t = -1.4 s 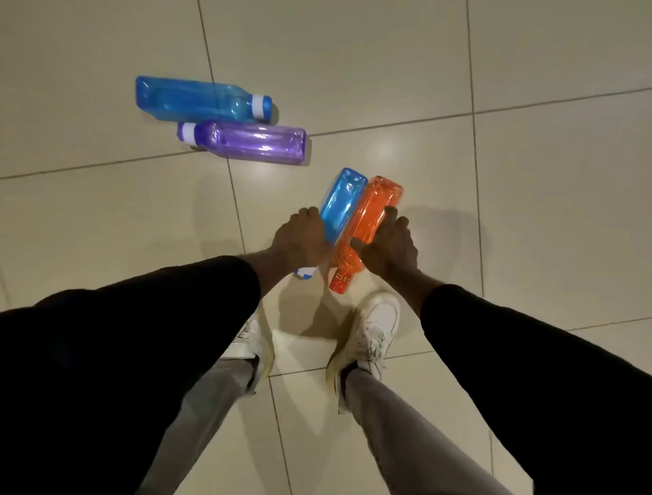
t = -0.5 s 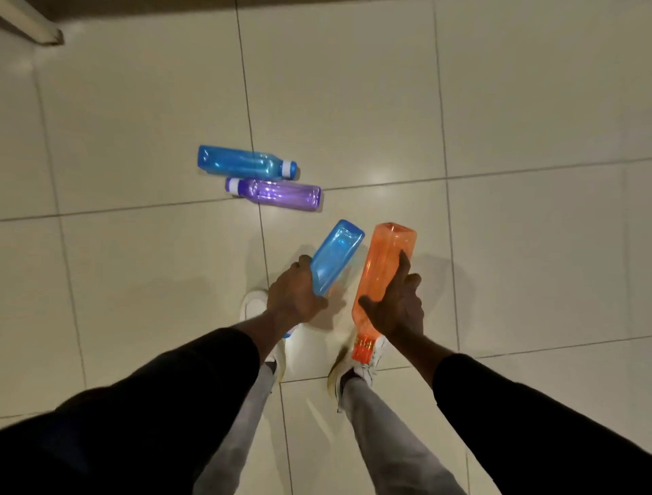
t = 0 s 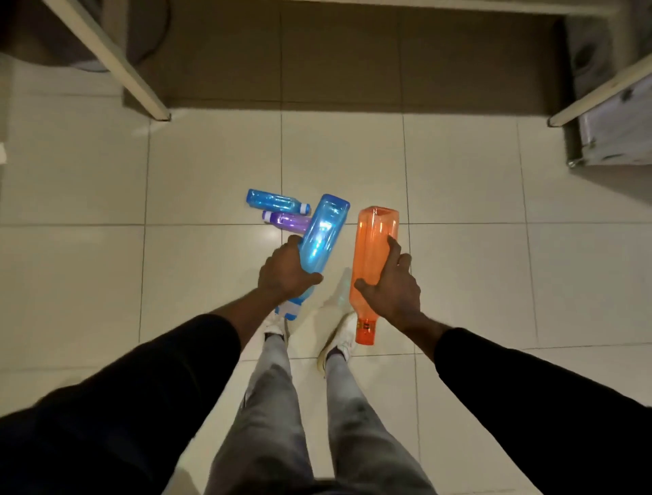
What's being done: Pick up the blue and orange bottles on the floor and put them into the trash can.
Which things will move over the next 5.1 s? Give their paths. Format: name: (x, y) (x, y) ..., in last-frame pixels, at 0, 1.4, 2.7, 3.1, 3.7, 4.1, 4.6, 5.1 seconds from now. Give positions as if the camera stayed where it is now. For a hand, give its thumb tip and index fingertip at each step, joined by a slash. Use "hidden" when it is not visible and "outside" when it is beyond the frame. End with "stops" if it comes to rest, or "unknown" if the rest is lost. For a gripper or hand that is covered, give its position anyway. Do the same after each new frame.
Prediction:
blue square bottle with white-banded cap: (315, 252) outside outside outside outside outside outside outside
orange square bottle: (372, 268) (28, 193) outside outside outside outside outside outside
left hand: (325, 280)/(301, 247) outside outside outside outside outside outside outside
right hand: (355, 283)/(392, 242) outside outside outside outside outside outside outside

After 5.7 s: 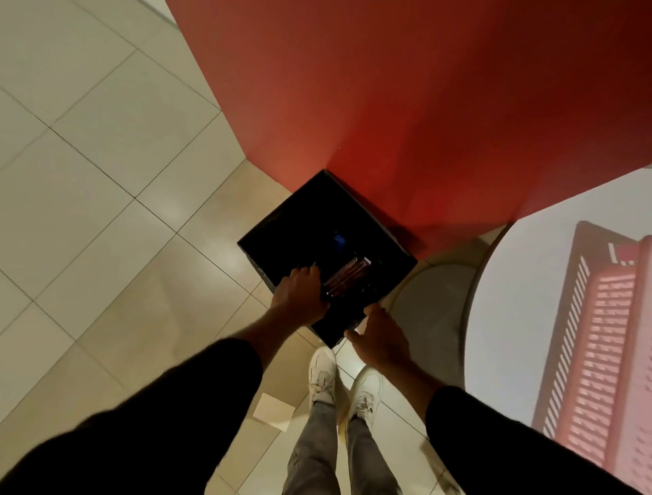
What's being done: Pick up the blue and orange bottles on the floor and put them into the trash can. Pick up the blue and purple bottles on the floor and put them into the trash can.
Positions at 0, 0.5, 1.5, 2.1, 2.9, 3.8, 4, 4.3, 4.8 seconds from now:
left hand: (327, 304)/(317, 274) (359, 411)/(363, 359) outside outside outside outside outside outside outside
right hand: (346, 330)/(369, 309) (379, 411)/(406, 374) outside outside outside outside outside outside outside

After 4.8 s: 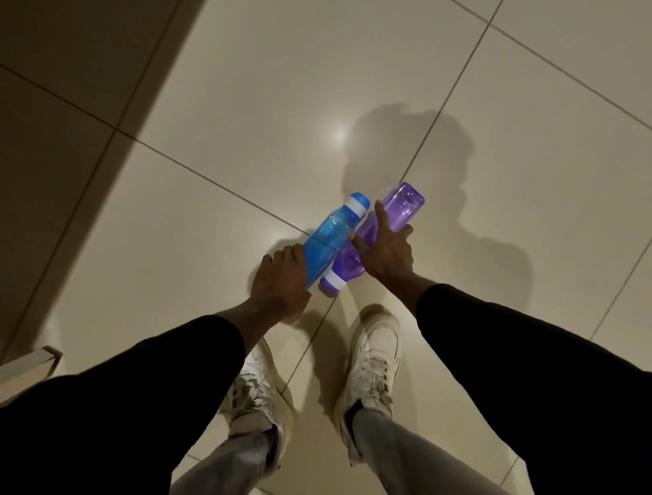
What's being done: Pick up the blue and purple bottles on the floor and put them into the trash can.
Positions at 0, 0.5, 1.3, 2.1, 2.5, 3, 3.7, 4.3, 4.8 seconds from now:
light blue square bottle with white-banded cap: (326, 243) (305, 251) (117, 334) hidden hidden hidden outside outside outside
purple square bottle: (373, 237) (390, 257) outside hidden hidden hidden hidden outside outside
left hand: (311, 290)/(299, 253) (306, 312)/(276, 281) unknown
right hand: (349, 236)/(379, 208) (353, 269)/(383, 231) unknown

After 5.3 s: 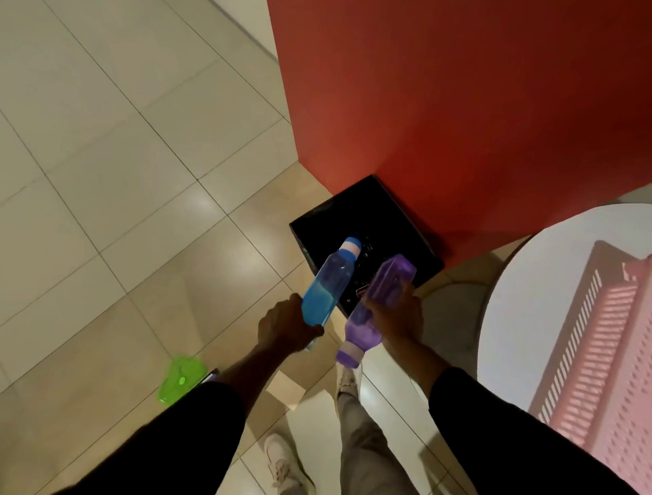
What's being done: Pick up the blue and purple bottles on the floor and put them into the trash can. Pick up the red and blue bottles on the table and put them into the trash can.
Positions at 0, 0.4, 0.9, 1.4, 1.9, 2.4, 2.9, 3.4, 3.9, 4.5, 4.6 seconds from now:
light blue square bottle with white-banded cap: (328, 288) (357, 253) (355, 255) (354, 258) (354, 258) (354, 258) hidden hidden hidden hidden hidden
purple square bottle: (376, 308) (388, 282) (363, 273) (363, 273) (363, 273) (363, 273) hidden hidden hidden hidden hidden
left hand: (323, 327)/(303, 304) (354, 272)/(338, 253) (355, 290)/(345, 266) (336, 380)/(327, 334) outside/(321, 452) outside outside outside outside unknown
right hand: (362, 299)/(397, 283) (385, 259)/(419, 251) (374, 301)/(388, 297) (364, 367)/(386, 346) outside/(372, 494) outside outside outside unknown

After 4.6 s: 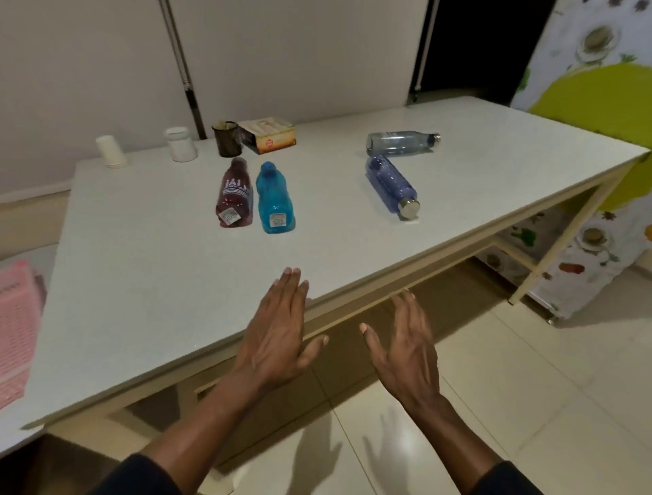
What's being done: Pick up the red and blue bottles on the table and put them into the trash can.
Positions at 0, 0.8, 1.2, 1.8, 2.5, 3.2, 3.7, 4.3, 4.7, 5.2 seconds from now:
dark red bottle with white lettering: (234, 193) (234, 193) (236, 191) (235, 204) (122, 298) outside outside outside outside outside
turquoise curvy bottle: (274, 198) (274, 198) (271, 196) (275, 196) (192, 250) (27, 485) outside outside outside outside
left hand: (327, 332)/(304, 278) (248, 208)/(217, 185) (242, 190)/(219, 183) (240, 193)/(220, 201) (168, 284)/(108, 309) outside outside outside outside outside
right hand: (366, 323)/(394, 294) (273, 205)/(294, 188) (256, 196)/(284, 182) (262, 193)/(283, 175) (200, 251)/(195, 216) outside/(16, 455) outside outside outside outside

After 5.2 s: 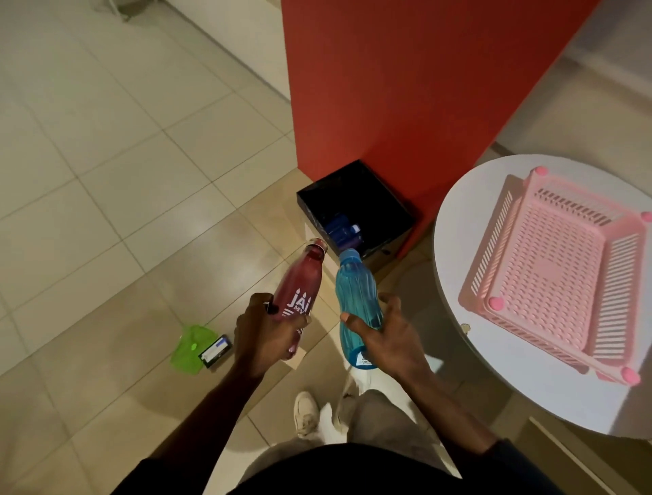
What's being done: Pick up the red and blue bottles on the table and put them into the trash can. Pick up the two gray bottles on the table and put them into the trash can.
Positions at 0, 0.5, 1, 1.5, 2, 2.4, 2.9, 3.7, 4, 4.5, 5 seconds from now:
dark red bottle with white lettering: (297, 295) (320, 252) (324, 225) (329, 214) (330, 206) (335, 213) (335, 213) hidden hidden hidden hidden
turquoise curvy bottle: (358, 307) (367, 273) (366, 256) (348, 256) (345, 227) (350, 236) (350, 236) hidden hidden hidden hidden
left hand: (311, 318)/(279, 302) (342, 245)/(311, 232) (342, 208)/(318, 206) (335, 185)/(323, 183) (333, 188)/(320, 175) (325, 227)/(338, 206) (356, 255)/(389, 248) (422, 460)/(482, 483) outside outside outside
right hand: (347, 312)/(376, 297) (376, 238)/(397, 240) (374, 206)/(389, 216) (347, 195)/(358, 212) (325, 194)/(346, 209) (334, 218)/(350, 234) (375, 261)/(391, 290) outside outside outside outside

